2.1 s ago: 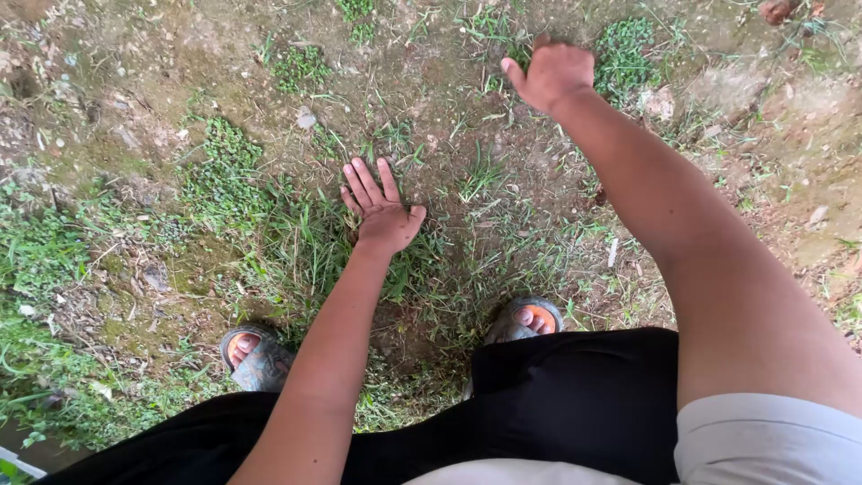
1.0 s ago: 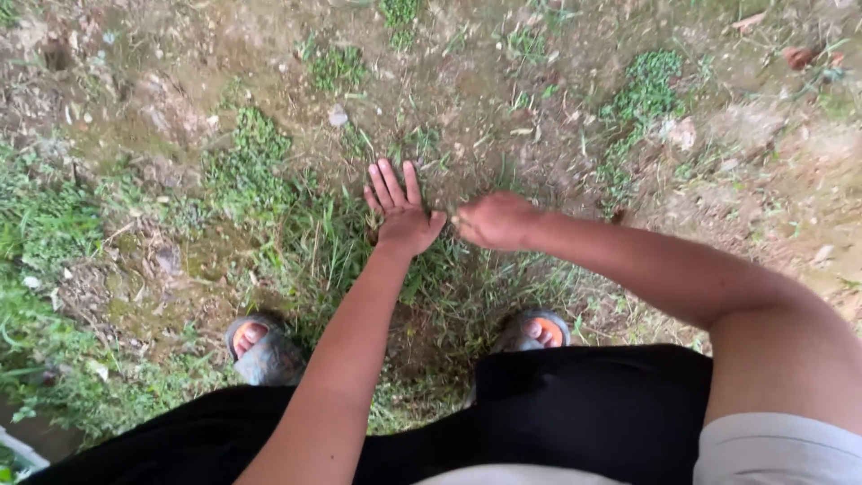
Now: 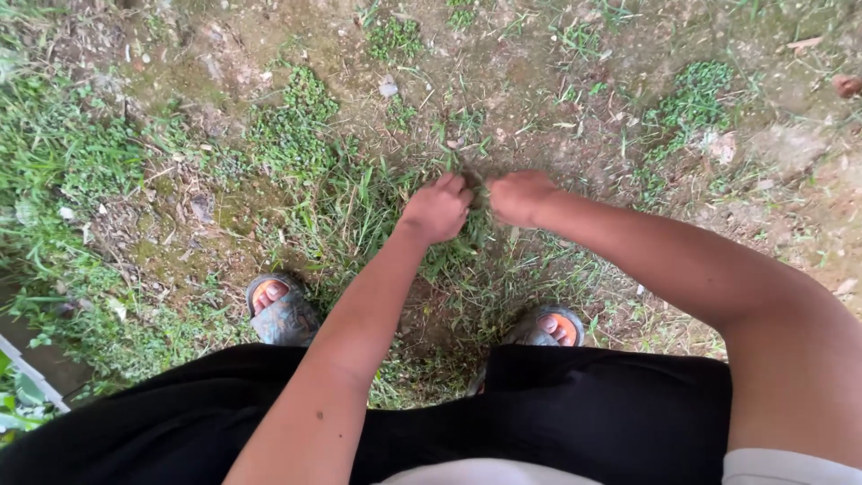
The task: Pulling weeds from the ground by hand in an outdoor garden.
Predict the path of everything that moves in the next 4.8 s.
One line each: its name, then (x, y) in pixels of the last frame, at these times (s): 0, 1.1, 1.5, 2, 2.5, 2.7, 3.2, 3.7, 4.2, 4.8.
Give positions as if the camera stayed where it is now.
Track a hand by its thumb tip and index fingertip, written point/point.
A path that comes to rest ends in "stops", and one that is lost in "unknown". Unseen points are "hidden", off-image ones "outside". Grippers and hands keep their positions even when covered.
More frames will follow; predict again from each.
pale dry leaf: hidden hidden hidden hidden hidden hidden (572, 76) (584, 58) (598, 58) (571, 145)
handful of loose grass: (480, 190) (430, 165) (459, 153) hidden hidden hidden hidden hidden hidden hidden
left hand: (460, 210)/(460, 198) (418, 179)/(408, 163) (454, 166)/(442, 131) (475, 156)/(457, 110) (445, 144)/(428, 104) (452, 143)/(429, 104) (485, 142)/(474, 92) (550, 123)/(542, 91) (577, 96)/(585, 102) (584, 129)/(614, 118)
right hand: (496, 205)/(501, 203) (438, 159)/(450, 165) (456, 180)/(458, 158) (540, 177)/(543, 173) (680, 68)/(691, 66) (647, 98)/(647, 92) (592, 89)/(576, 40) (624, 64)/(629, 56) (611, 61)/(619, 83) (586, 140)/(581, 138)

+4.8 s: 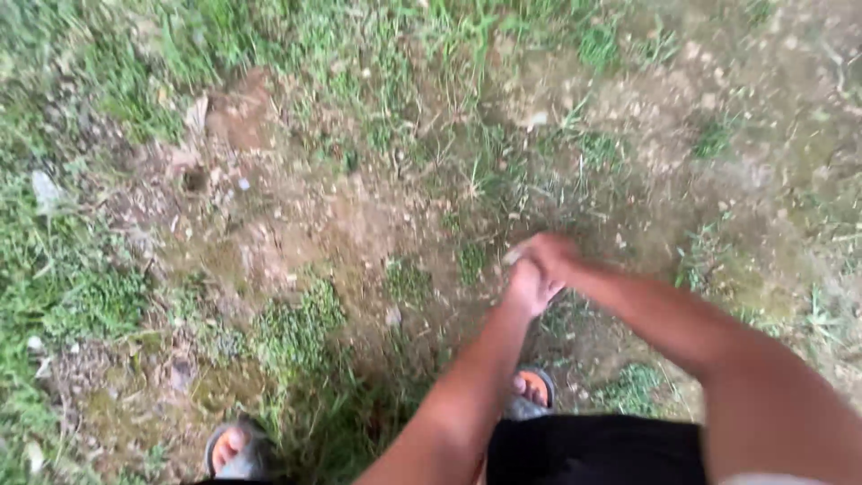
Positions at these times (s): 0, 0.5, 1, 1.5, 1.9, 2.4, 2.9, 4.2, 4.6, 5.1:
pale dry leaf: (513, 255) (485, 185) (501, 211) (516, 236) stops
weed clump with soil: hidden (473, 174) (445, 238) (376, 332) hidden hidden hidden hidden hidden hidden
small bunch of grass weeds: hidden hidden hidden hidden (502, 142) (477, 166) (458, 210) (454, 197) (452, 199) (436, 196)
left hand: (524, 244)/(546, 238) (485, 190)/(486, 186) (433, 242)/(427, 231) (355, 356)/(364, 313) (457, 209)/(447, 213) (476, 166)/(475, 154) (452, 199)/(460, 194) (461, 187)/(461, 191) (459, 190)/(462, 196) (417, 186)/(436, 200)
right hand: (525, 252)/(520, 249) (483, 197)/(485, 186) (458, 250)/(458, 248) (479, 189)/(480, 182) (482, 164)/(492, 141) (483, 178)/(489, 176) (458, 218)/(452, 211) (496, 148)/(497, 141) (481, 159)/(492, 168) (437, 195)/(442, 200)

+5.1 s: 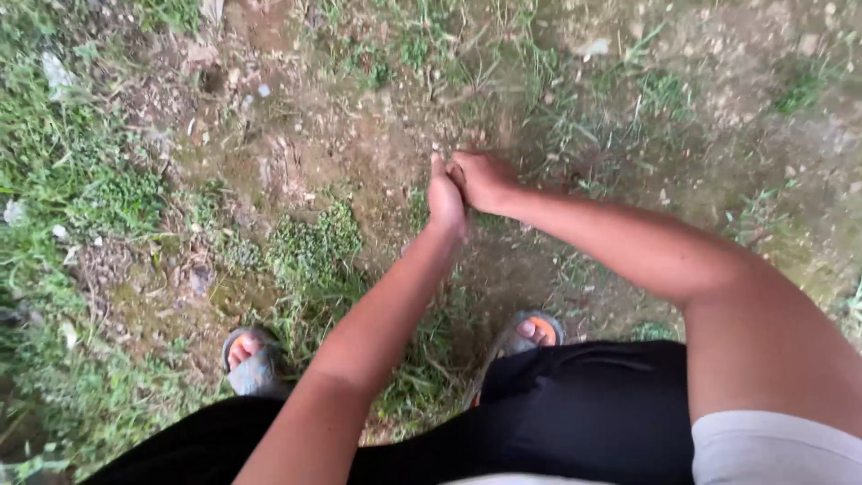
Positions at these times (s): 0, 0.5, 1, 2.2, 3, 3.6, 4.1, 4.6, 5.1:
small bunch of grass weeds: (455, 175) (406, 233) (395, 334) hidden hidden hidden hidden hidden hidden
small grass tuft with roots: hidden hidden hidden (506, 73) (489, 77) (468, 134) (453, 169) (399, 197) hidden
left hand: (439, 166)/(456, 180) (400, 230)/(392, 238) (401, 334)/(379, 316) (465, 179)/(435, 134) (459, 176)/(431, 132) (456, 134)/(473, 137) (446, 155)/(449, 144) (399, 208)/(398, 206) (452, 202)/(442, 183)
right hand: (457, 172)/(461, 178) (501, 188)/(497, 196) (552, 165)/(564, 178) (481, 129)/(461, 93) (471, 87)/(494, 108) (460, 138)/(466, 155) (454, 168)/(447, 156) (437, 229)/(425, 202) (500, 163)/(498, 138)

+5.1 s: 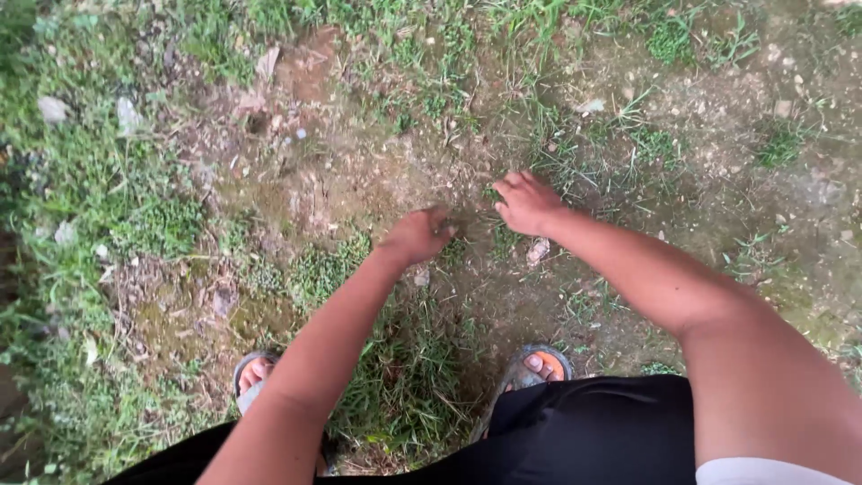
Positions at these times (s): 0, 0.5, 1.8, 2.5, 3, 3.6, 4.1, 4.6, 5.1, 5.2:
small weed sprig: hidden hidden (426, 77) (420, 142) (398, 216) (367, 277) hidden hidden hidden hidden
left hand: (452, 237)/(445, 220) (412, 199)/(398, 162) (410, 206)/(388, 170) (393, 192)/(383, 171) (405, 228)/(393, 198) (372, 278)/(365, 276) (382, 279)/(365, 244) (395, 280)/(367, 236) stops
right hand: (498, 205)/(497, 182) (447, 172)/(436, 142) (411, 81)/(425, 100) (425, 137)/(429, 153) (409, 197)/(398, 219) (403, 272)/(394, 268) (468, 232)/(468, 238) (489, 233)/(474, 198) (498, 200)/(494, 164) (506, 194)/(503, 158)

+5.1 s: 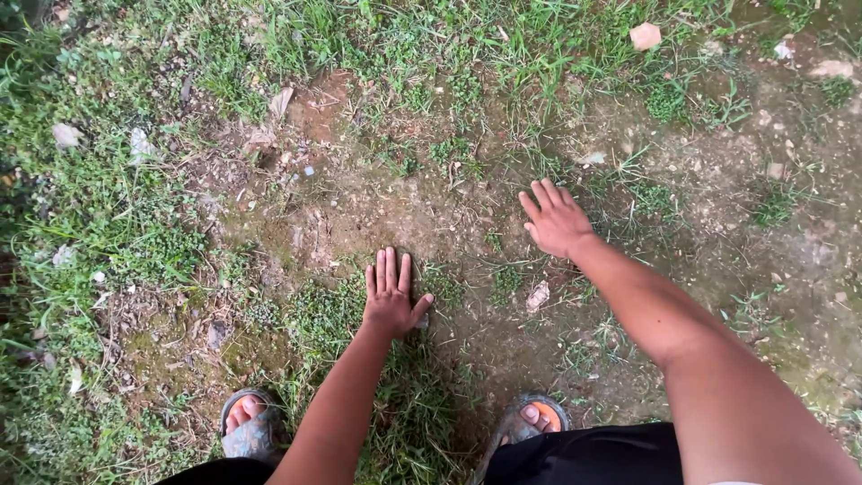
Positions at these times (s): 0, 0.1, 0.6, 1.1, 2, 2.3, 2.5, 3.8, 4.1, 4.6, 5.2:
tuft of thin grass blades: hidden hidden hidden hidden hidden hidden (561, 170) (546, 182) (546, 180) (549, 174) (543, 191)
left hand: (432, 296)/(402, 253) (432, 296)/(404, 253) (433, 281)/(406, 244) (458, 269)/(435, 227) (465, 274)/(436, 227) stops
right hand: (527, 223)/(523, 190) (533, 218)/(531, 185) (551, 227)/(564, 212) (565, 220)/(561, 213) (536, 201)/(546, 174) (528, 195)/(549, 173) (533, 192)/(552, 178) (524, 183)/(536, 187) (527, 181)/(542, 200) (536, 195)/(549, 177) (549, 203)/(550, 212)

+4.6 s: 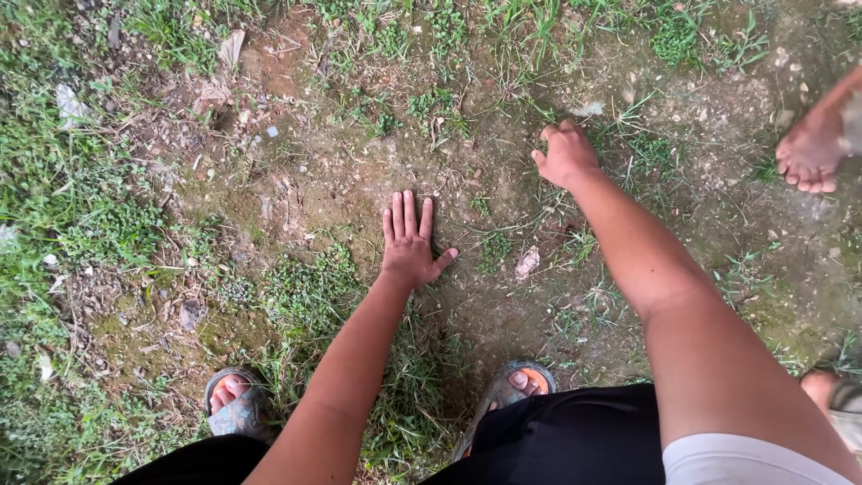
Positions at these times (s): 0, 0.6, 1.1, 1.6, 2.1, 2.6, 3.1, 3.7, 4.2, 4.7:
tuft of thin grass blades: (550, 129) (543, 148) (499, 203) (446, 221) (426, 257) hidden hidden hidden hidden hidden
left hand: (457, 249)/(425, 197) (458, 249)/(426, 196) (465, 249)/(442, 213) (464, 223)/(445, 203) (433, 258)/(429, 251) (399, 259)/(376, 256) (442, 243)/(400, 203) (447, 252)/(418, 204) stops
right hand: (535, 154)/(550, 133) (549, 161)/(551, 171) (499, 208)/(502, 201) (463, 238)/(452, 195) (542, 218)/(553, 223) (579, 190)/(595, 199) (506, 207)/(506, 197) (483, 150)/(480, 105) (498, 103)/(518, 75) (511, 95)/(523, 124)

